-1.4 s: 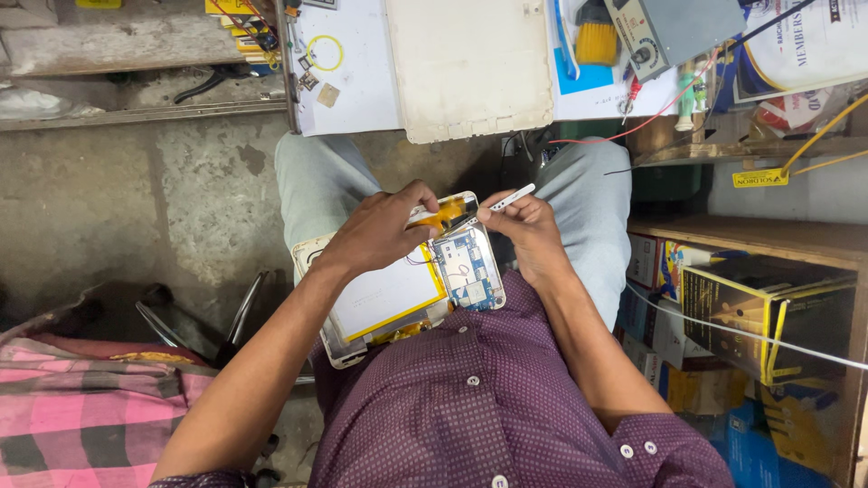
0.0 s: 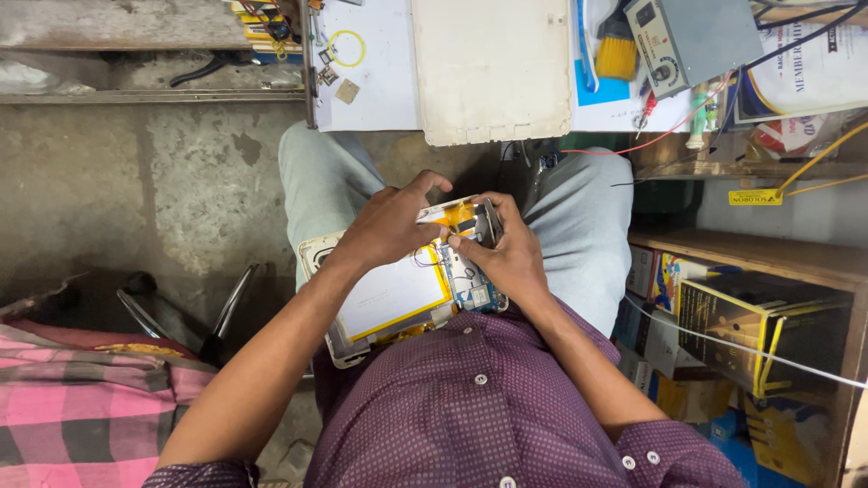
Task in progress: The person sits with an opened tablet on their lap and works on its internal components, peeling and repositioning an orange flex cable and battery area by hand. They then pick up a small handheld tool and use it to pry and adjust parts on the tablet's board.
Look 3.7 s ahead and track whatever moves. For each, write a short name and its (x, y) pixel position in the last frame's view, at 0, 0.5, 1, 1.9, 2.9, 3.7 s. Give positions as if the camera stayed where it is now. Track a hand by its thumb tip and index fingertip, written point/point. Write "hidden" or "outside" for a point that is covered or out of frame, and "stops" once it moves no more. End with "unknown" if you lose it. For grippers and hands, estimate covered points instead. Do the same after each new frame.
opened white tablet: (404, 279) (409, 279) (411, 265) (514, 193) (563, 229) (566, 232)
metal tweezers: hidden hidden (517, 218) (602, 240) hidden (579, 190)
left hand: (440, 231)/(443, 188) (445, 228)/(446, 193) (423, 215)/(432, 198) (473, 162)/(449, 108) (525, 180)/(536, 163) (531, 187)/(535, 167)
right hand: (453, 240)/(477, 200) (459, 241)/(483, 198) (491, 224)/(485, 210) (559, 228)/(547, 207) (646, 252)/(641, 248) (561, 184)/(567, 176)

